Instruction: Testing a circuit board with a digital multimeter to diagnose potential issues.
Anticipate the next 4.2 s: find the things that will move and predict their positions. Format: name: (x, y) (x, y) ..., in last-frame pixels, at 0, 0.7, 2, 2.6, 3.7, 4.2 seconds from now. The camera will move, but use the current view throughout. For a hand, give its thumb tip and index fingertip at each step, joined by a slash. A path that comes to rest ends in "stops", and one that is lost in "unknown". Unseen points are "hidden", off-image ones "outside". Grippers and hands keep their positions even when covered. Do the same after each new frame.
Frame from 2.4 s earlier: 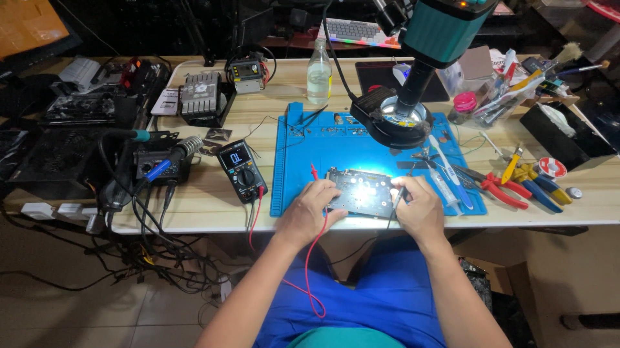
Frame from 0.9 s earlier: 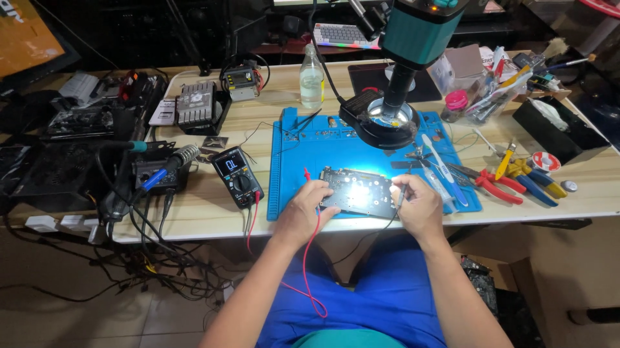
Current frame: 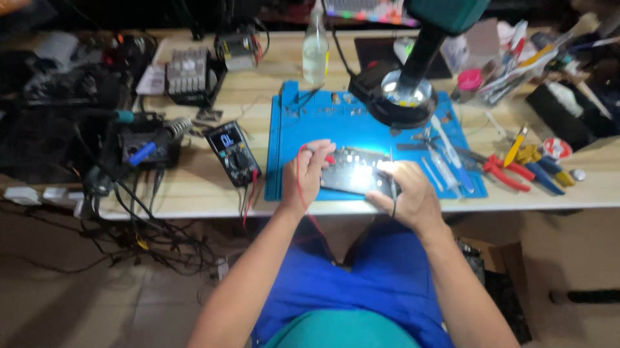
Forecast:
red multimeter probe: (324, 158) (331, 155) (346, 165) stops
left hand: (325, 149)/(333, 145) (345, 153)/(342, 151) (358, 169)/(354, 166) (361, 169)/(357, 166) (357, 168)/(355, 165) (355, 169)/(355, 165)
right hand: (368, 194)/(380, 169) (373, 170)/(376, 165) (379, 170)/(383, 171) stops

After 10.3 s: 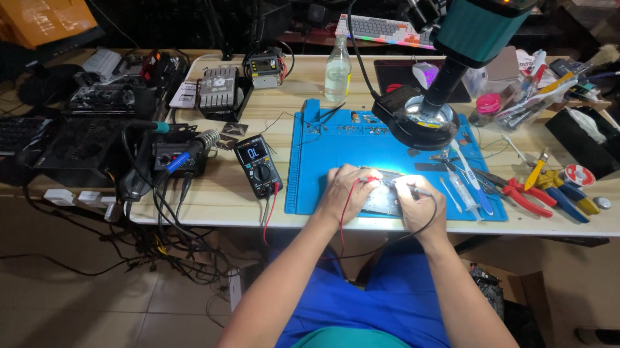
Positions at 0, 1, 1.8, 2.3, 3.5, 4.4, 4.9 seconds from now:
red multimeter probe: (369, 179) (370, 179) (371, 178) (371, 179) (349, 169) stops
black multimeter probe: (418, 190) (416, 190) (416, 191) (417, 191) (407, 197) (398, 215) (404, 217)
left hand: (377, 183)/(376, 178) (375, 184)/(377, 176) (376, 184)/(377, 178) (376, 185)/(375, 179) (357, 167)/(362, 164) (356, 168)/(358, 167) (362, 171)/(360, 174)
right hand: (394, 182)/(399, 184) (396, 181)/(401, 185) (395, 182)/(399, 184) (396, 181)/(400, 183) (396, 185)/(389, 182) (382, 216)/(384, 203) (385, 220)/(391, 209)

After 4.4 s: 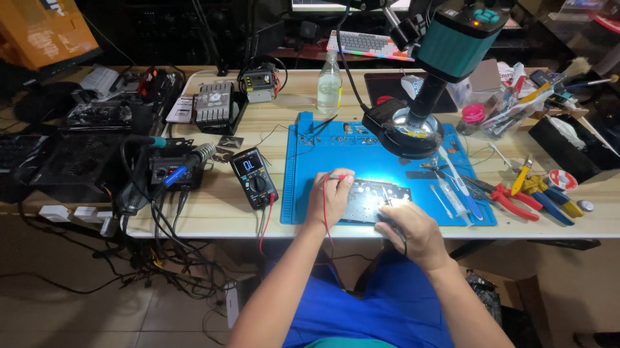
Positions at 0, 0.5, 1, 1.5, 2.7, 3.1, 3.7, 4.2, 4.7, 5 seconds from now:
dark circuit board: (372, 202) (375, 207) (377, 208) (383, 214) stops
red multimeter probe: (340, 178) (344, 179) (343, 181) (352, 185) (358, 189) (361, 192) stops
black multimeter probe: (392, 221) (399, 223) (402, 227) (407, 230) (402, 218) (403, 215) (410, 193) (416, 185) stops
left hand: (350, 176)/(352, 175) (356, 180)/(354, 182) (357, 184)/(355, 183) (363, 189)/(361, 187) (366, 193)/(366, 187) (371, 198)/(370, 191) stops
right hand: (377, 222)/(378, 210) (380, 226)/(385, 216) (386, 225)/(388, 215) (393, 234)/(395, 224) (388, 210)/(386, 206) (393, 208)/(388, 205) (390, 184)/(388, 184) stops

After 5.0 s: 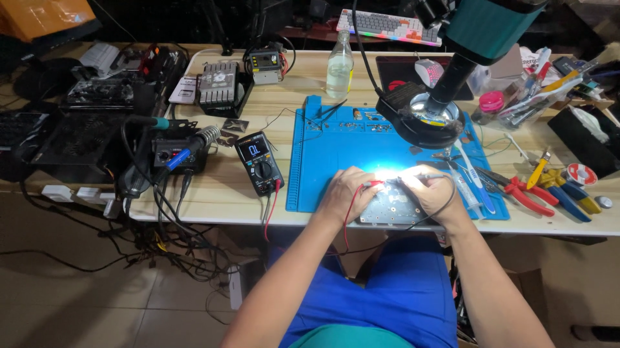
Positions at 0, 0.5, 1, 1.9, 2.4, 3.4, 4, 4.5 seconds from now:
black multimeter probe: (427, 177) (426, 177) (427, 177) (425, 176) (424, 176) (417, 201) (408, 212) (413, 205)
right hand: (400, 177)/(400, 175) (402, 178)/(401, 177) (400, 176)/(400, 176) (401, 178)/(400, 177) (401, 176)/(400, 175) (401, 195)/(395, 187) (390, 228)/(393, 196) (397, 208)/(394, 193)

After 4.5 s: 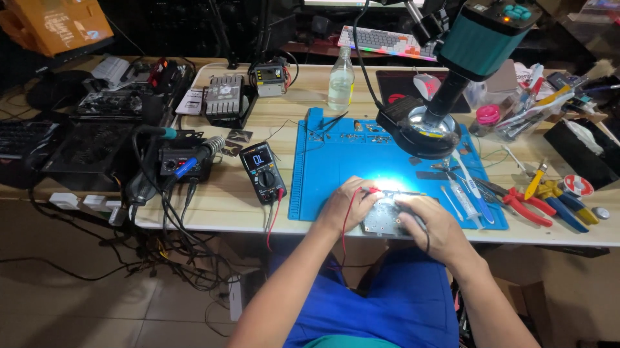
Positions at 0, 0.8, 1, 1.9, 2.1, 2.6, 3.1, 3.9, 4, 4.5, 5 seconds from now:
black multimeter probe: (414, 215) (419, 202) stops
right hand: (398, 217)/(395, 203) (402, 195)/(403, 199) stops

